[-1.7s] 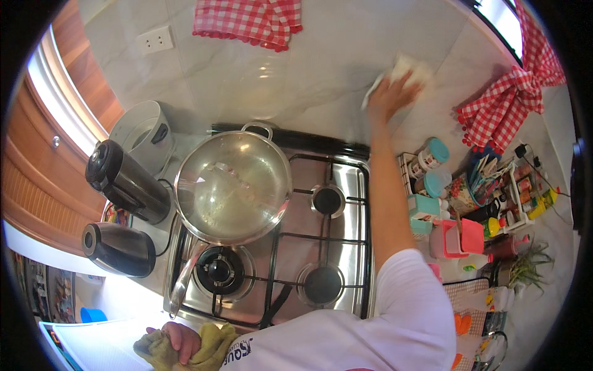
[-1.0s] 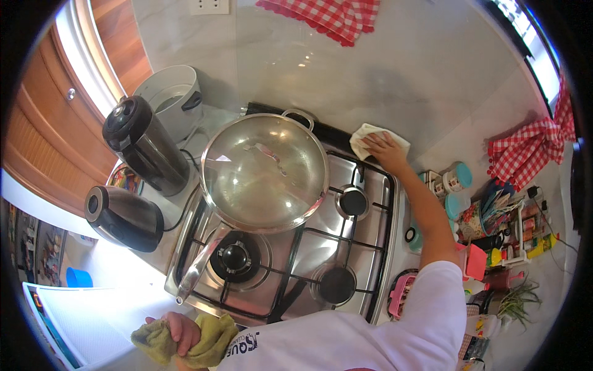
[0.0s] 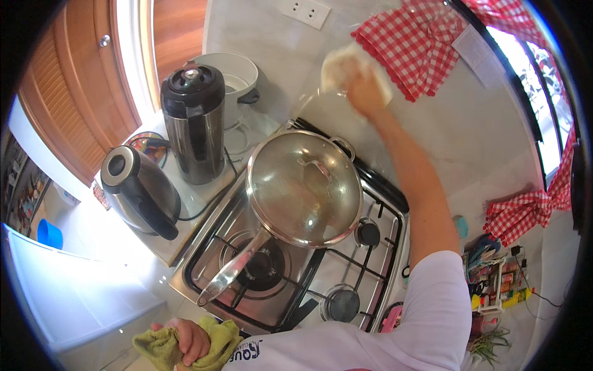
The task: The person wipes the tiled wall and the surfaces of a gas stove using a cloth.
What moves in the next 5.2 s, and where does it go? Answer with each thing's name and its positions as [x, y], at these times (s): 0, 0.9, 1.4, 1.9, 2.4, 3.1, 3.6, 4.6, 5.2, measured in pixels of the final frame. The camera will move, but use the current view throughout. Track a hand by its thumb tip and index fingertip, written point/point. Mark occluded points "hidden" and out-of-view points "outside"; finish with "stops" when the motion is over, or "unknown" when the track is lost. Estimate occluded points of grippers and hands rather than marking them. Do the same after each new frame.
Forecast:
white cleaning cloth: [352, 74] [316, 113] [412, 21] [481, 30] [483, 34] [486, 41] [468, 41] [403, 173] [413, 176]
green cloth: [187, 344] [181, 340] [190, 341] [190, 333] [199, 327] [198, 331] [200, 334] [203, 340] [210, 354]
left hand: [149, 321]/[181, 349] [142, 319]/[172, 346] [154, 324]/[177, 346] [155, 313]/[177, 336] [161, 305]/[184, 332] [159, 304]/[184, 333] [161, 302]/[187, 334] [158, 312]/[191, 346] [160, 323]/[198, 358]
right hand: [349, 84]/[337, 70] [315, 133]/[299, 127] [400, 8]/outside [478, 20]/[476, 6] outside [487, 48]/[484, 28] [454, 14]/outside [397, 176]/[391, 161] [411, 184]/[410, 170]

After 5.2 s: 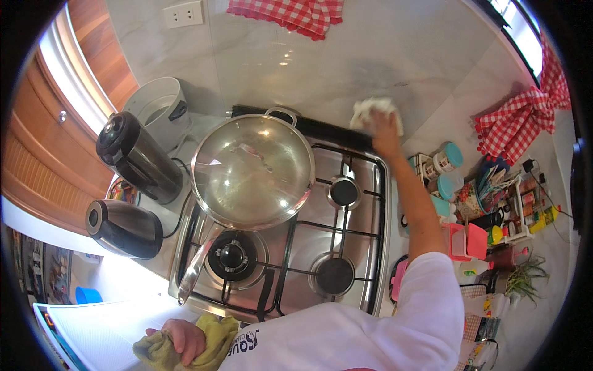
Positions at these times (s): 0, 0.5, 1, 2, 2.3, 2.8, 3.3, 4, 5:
white cleaning cloth: [375, 115] [345, 145] [393, 181] [324, 276] [299, 292] [265, 287] [332, 320] [258, 311] [353, 322]
green cloth: [187, 343] [193, 354] [199, 365] outside outside outside [185, 358] [210, 361] [225, 347]
left hand: [144, 323]/[177, 348] [142, 333]/[179, 358] [140, 354]/outside outside outside outside [156, 348]/[168, 343] [188, 349]/[204, 346] [207, 332]/[223, 332]
right hand: [377, 124]/[369, 111] [352, 148]/[351, 139] [395, 179]/[391, 169] [340, 284]/[326, 280] [302, 295]/[290, 290] [263, 282]/[257, 276] [324, 327]/[319, 316] [255, 319]/[243, 310] [359, 329]/[356, 319]

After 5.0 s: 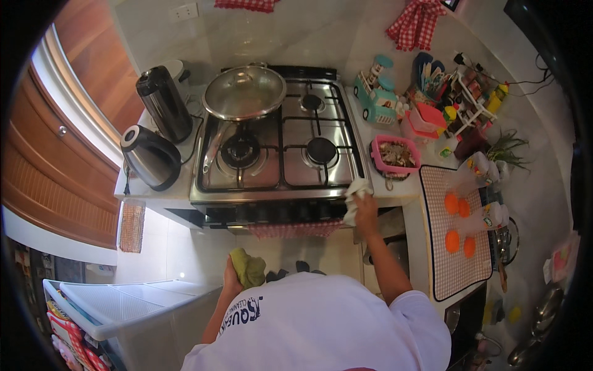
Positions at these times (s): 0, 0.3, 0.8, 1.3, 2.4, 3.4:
white cleaning cloth: [356, 198] [390, 196] [366, 4] outside outside [334, 37]
green cloth: [248, 269] [241, 268] [232, 256] [245, 224] [245, 215] [239, 217]
left hand: [228, 255]/[244, 253] [221, 258]/[234, 256] [237, 251]/[238, 248] [230, 211]/[233, 208] [217, 195]/[230, 198] [208, 196]/[218, 190]
right hand: [363, 206]/[357, 195] [394, 191]/[393, 183] outside outside outside [332, 23]/[331, 22]

